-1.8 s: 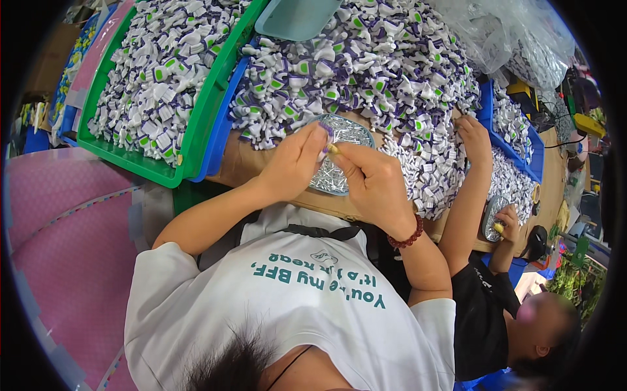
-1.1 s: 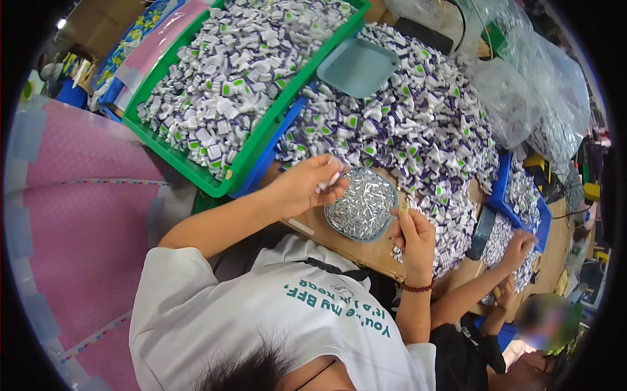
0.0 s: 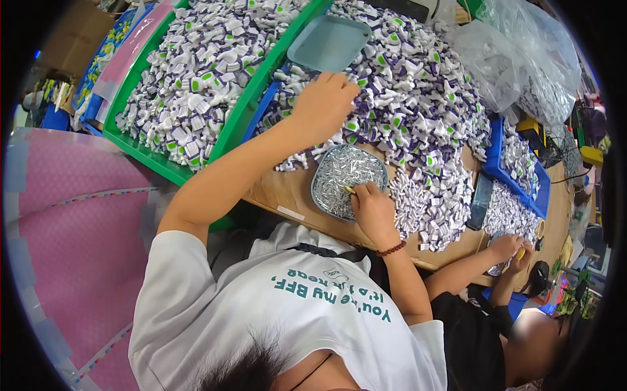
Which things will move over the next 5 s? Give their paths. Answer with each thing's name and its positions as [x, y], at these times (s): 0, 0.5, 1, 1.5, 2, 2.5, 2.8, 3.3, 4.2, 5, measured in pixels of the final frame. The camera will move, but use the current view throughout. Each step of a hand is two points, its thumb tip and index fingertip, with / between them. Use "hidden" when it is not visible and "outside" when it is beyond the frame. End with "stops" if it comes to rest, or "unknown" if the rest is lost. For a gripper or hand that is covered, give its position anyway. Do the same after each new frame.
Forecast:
small yellow-handled tool: [351, 190] [375, 183] [380, 185] [380, 185] [384, 184] [412, 184] [418, 181] [396, 192] [375, 196] [373, 210]
white and purple toy body: hidden [334, 103] [346, 172] [347, 178] [347, 178] [348, 180] [357, 192] [358, 193] [359, 192] [360, 198]
slim white plastic limb: hidden hidden hidden hidden hidden hidden [408, 186] [371, 196] [362, 203] hidden
left hand: [351, 107]/[354, 94] [344, 106]/[340, 99] [345, 174]/[351, 164] [344, 177]/[350, 168] [346, 180]/[350, 172] [347, 181]/[354, 174] [357, 195]/[362, 186] [354, 191]/[361, 187] [359, 197]/[367, 187] [357, 211]/[362, 202]
right hand: [355, 198]/[359, 196] [368, 196]/[370, 195] [362, 197]/[375, 171] [362, 197]/[376, 170] [366, 193]/[374, 178] [412, 197]/[415, 187] [403, 196]/[403, 191] [376, 200]/[375, 194] [369, 205]/[369, 196] [374, 213]/[374, 202]

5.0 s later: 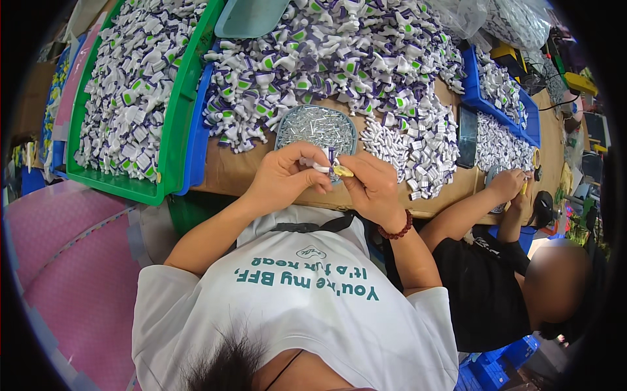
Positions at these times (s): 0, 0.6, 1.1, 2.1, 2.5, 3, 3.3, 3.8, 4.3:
small yellow-handled tool: [342, 171] [338, 178] [334, 174] [367, 132] [362, 138] [350, 151] [352, 148] [329, 176] [320, 184]
white and purple toy body: [323, 161] [323, 160] [327, 159] [326, 151] [324, 153] [321, 158] [321, 155] [312, 153] [314, 169]
wide white plastic piece: hidden hidden hidden [352, 143] [341, 146] [333, 159] hidden hidden hidden
left hand: [323, 176]/[327, 164] [322, 173]/[326, 159] [315, 161]/[322, 149] [320, 149]/[329, 144] [317, 151]/[326, 145] [322, 160]/[326, 150] [325, 165]/[326, 155] [309, 141]/[321, 160] [309, 162]/[322, 178]
right hand: [344, 173]/[340, 162] [345, 179]/[338, 167] [344, 177]/[340, 164] [355, 147]/[352, 136] [350, 151]/[348, 142] [342, 162]/[343, 158] [339, 159]/[342, 155] [328, 184]/[326, 151] [317, 193]/[312, 158]

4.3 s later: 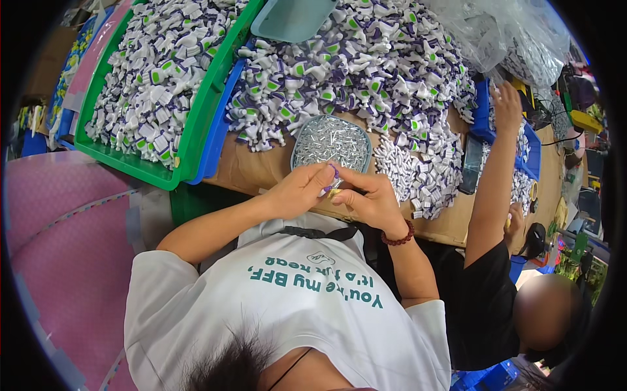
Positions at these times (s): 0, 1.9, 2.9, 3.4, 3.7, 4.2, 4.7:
small yellow-handled tool: [336, 193] [345, 158] [377, 151] [357, 164] [355, 164] [386, 157] [392, 159]
white and purple toy body: hidden hidden [330, 156] [329, 153] [328, 153] [321, 144] [330, 156]
small metal pin: hidden hidden [353, 158] [341, 158] [339, 158] hidden hidden
left hand: [330, 170]/[337, 187] [322, 81]/[315, 69] [330, 157]/[334, 149] [328, 156]/[330, 144] [329, 159]/[331, 147] [321, 145]/[328, 138] [329, 158]/[333, 149]
right hand: [333, 200]/[331, 166] [344, 164]/[346, 158] [359, 154]/[357, 154] [342, 166]/[343, 159] [343, 164]/[344, 159] [377, 160]/[377, 156] [391, 163]/[393, 157]

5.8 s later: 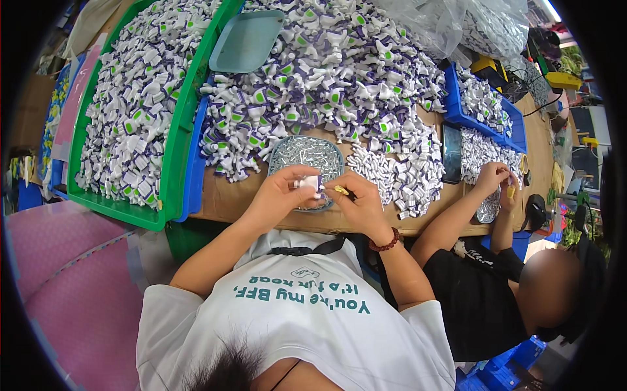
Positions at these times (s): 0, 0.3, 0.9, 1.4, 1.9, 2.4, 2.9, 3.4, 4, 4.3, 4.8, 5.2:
small yellow-handled tool: [342, 191] [342, 189] [371, 173] [393, 161] [358, 174] [351, 182] [337, 181] [307, 197] [305, 211] [297, 205] [322, 179] [324, 181]
white and purple toy body: [311, 185] [316, 186] [308, 184] [310, 186] [308, 185] [309, 190] [305, 189] [288, 180] [300, 204] [292, 198] hidden hidden
wide white plastic piece: hidden hidden hidden [370, 158] [327, 177] [321, 190] hidden hidden hidden hidden hidden hidden
left hand: [313, 192]/[318, 178] [315, 202]/[321, 191] [309, 191]/[313, 176] [308, 186]/[313, 179] [304, 185]/[309, 181] [307, 192]/[309, 185] [308, 195]/[305, 188] [282, 161]/[298, 183] [293, 194]/[301, 210] [284, 191]/[292, 204] [149, 126]/[144, 111] [167, 127]/[165, 116]
right hand: [331, 194]/[329, 188] [331, 195]/[330, 189] [405, 169]/[396, 163] [370, 161]/[376, 158] [332, 182]/[331, 177] [326, 192]/[326, 188] [319, 191]/[320, 183] [307, 206]/[302, 176] [305, 215]/[298, 195] [297, 213]/[292, 192] [318, 187]/[312, 172] [324, 189]/[321, 177]

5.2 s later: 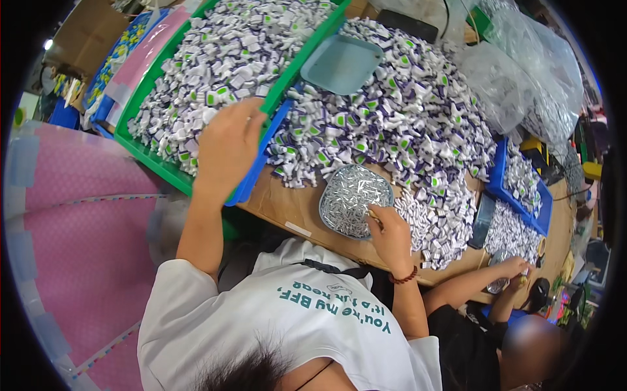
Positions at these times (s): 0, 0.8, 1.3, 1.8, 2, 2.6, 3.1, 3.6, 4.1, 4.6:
small yellow-handled tool: [372, 214] [363, 209] [384, 207] [382, 215] [381, 216] [382, 212] [398, 217] [412, 216] [403, 220] [401, 226]
white and purple toy body: hidden [386, 151] [352, 196] [355, 202] [356, 202] [357, 201] [352, 200] [358, 209] [364, 216] [364, 216]
left hand: [259, 116]/[259, 105] [380, 154]/[384, 150] [350, 197]/[355, 191] [354, 202]/[356, 198] [356, 204]/[358, 199] [358, 207]/[361, 198] [355, 202]/[360, 195] [359, 211]/[363, 204] [362, 210]/[369, 212] [359, 209]/[364, 218]
right hand: [370, 221]/[371, 210] [366, 215]/[367, 210] [372, 211]/[371, 207] [365, 216]/[364, 213] [365, 215]/[366, 209] [363, 212]/[366, 203] [400, 222]/[403, 216] [407, 219]/[409, 206] [379, 221]/[380, 211] [376, 226]/[377, 218]

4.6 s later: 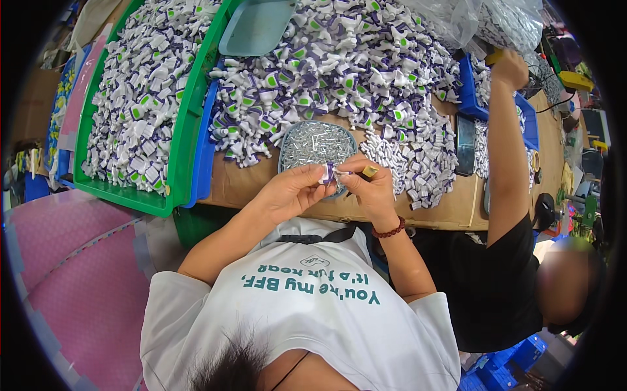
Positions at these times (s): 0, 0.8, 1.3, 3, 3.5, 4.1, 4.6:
small yellow-handled tool: [369, 172] [346, 175] [339, 190] [399, 148] [372, 155] [369, 157] [365, 164]
white and purple toy body: [325, 173] [323, 169] [322, 169] [319, 163] [316, 162] [315, 161] [316, 167]
slim white plastic limb: [340, 173] [324, 180] [318, 174] [336, 168] [329, 167] hidden hidden
wide white plastic piece: hidden hidden hidden [375, 147] [336, 150] [334, 154] [328, 167]
left hand: [317, 167]/[327, 174] [324, 186]/[331, 175] [322, 180]/[327, 171] [317, 164]/[322, 155] [311, 160]/[320, 155] [310, 161]/[319, 155] [317, 169]/[320, 161]
right hand: [342, 180]/[339, 171] [342, 177]/[337, 167] [342, 185]/[336, 174] [373, 145]/[373, 141] [344, 155]/[341, 146] [340, 161]/[338, 154] [337, 170]/[336, 164]

